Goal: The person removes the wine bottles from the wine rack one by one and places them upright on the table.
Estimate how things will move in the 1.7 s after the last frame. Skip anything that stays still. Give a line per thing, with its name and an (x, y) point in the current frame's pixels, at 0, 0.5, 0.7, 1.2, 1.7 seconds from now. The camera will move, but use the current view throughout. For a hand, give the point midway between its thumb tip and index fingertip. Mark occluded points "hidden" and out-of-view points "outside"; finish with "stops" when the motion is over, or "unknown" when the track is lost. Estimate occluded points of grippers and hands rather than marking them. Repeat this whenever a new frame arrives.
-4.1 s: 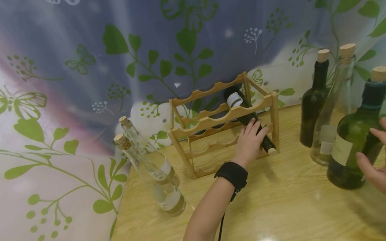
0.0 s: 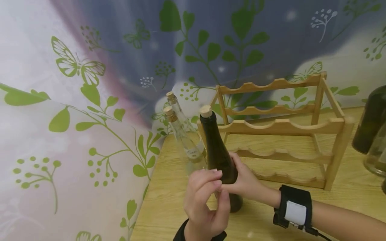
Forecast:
dark green wine bottle with white label and cork: (221, 164) (192, 172) (189, 170) (188, 170) (189, 174)
left hand: (221, 186) (225, 188) (226, 187) (230, 185) unknown
right hand: (217, 167) (200, 172) stops

